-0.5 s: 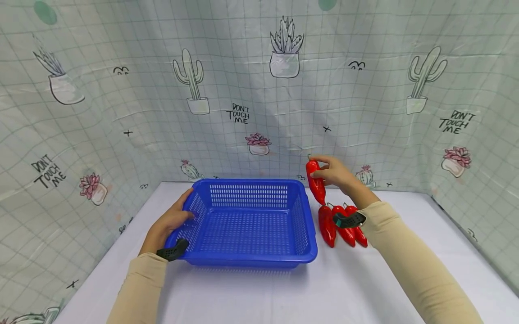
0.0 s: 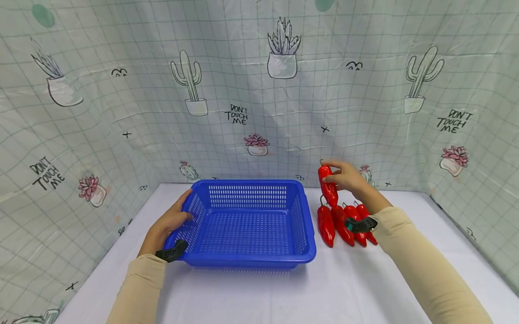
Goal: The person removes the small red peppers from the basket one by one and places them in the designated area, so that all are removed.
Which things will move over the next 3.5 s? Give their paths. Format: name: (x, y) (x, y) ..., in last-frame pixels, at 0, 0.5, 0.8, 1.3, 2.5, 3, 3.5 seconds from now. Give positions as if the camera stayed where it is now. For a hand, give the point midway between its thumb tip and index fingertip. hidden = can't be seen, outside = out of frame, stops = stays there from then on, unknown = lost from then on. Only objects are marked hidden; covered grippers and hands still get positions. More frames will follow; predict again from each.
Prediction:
small red pepper: (328, 185) (347, 191) (358, 195) (370, 203) hidden (380, 216) (381, 218)
right hand: (323, 171) (341, 177) (352, 180) (365, 189) unknown

